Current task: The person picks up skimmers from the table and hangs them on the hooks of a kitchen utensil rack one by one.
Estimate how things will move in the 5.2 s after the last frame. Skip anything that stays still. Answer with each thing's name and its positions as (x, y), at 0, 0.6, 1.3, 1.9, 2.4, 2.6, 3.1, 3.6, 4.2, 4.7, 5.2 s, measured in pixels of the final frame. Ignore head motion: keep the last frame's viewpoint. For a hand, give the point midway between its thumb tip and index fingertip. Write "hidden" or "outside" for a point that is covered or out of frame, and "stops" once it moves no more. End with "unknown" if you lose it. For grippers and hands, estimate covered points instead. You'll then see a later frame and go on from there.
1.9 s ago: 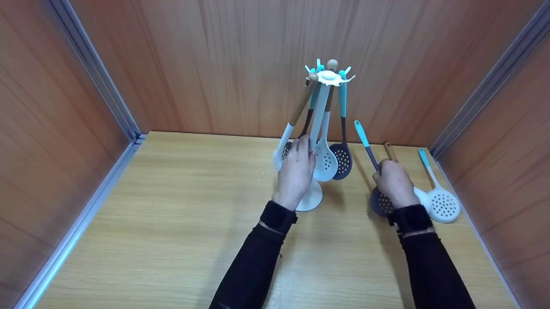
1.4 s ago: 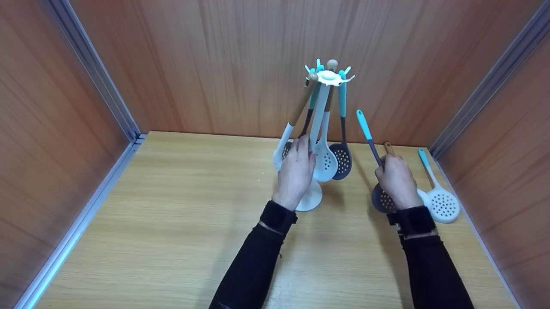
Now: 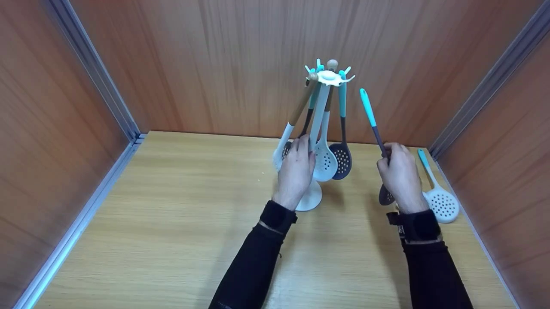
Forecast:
dark skimmer with turquoise handle: (380, 142) (381, 140) (382, 134) (383, 131) (383, 130) (382, 130) (379, 131) (377, 132) (376, 133) (373, 134) (370, 135)

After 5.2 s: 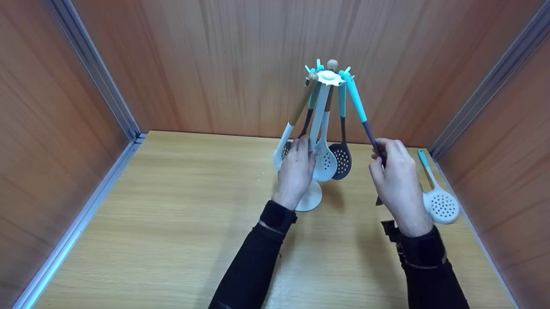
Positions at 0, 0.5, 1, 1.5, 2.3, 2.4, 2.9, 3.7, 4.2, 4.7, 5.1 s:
dark skimmer with turquoise handle: (370, 135) (365, 136) (360, 137) (356, 138) (350, 137) stops
right hand: (372, 150) (367, 151) (360, 152) (355, 152) (348, 152) (347, 152) (345, 153) (348, 152) (354, 152) (361, 151) (366, 154)

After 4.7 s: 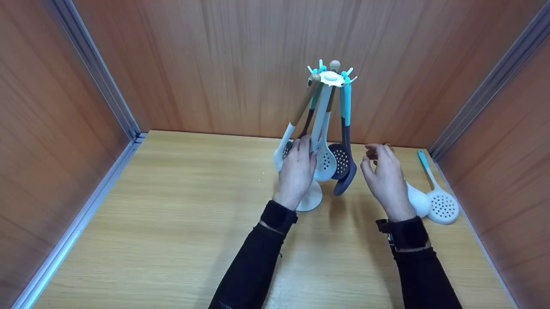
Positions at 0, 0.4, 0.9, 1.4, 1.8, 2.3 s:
right hand: (362, 152) (367, 154) (373, 156) (377, 160) (379, 167) (383, 172)

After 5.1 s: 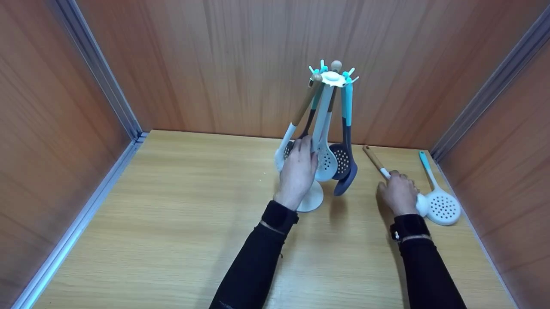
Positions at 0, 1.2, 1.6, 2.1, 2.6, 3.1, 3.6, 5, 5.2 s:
white ladle with wooden handle: (391, 179) (378, 185) (377, 186) (377, 185) (378, 182) (378, 177) (378, 171) (380, 156) (380, 154)
right hand: (383, 181) (376, 186) (374, 187) (374, 187) (375, 183) (376, 179) (377, 174) (378, 159) (378, 157)

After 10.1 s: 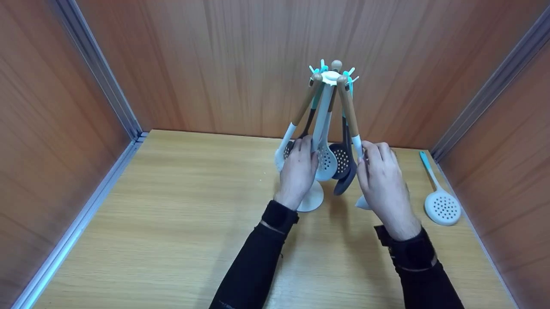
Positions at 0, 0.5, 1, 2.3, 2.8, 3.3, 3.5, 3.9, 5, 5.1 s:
white ladle with wooden handle: (358, 146) (355, 146) (350, 147) (336, 149) stops
right hand: (358, 152) (355, 152) (348, 155) (329, 160) (328, 159) (338, 154) (347, 152) (357, 152) (397, 153) (401, 154)

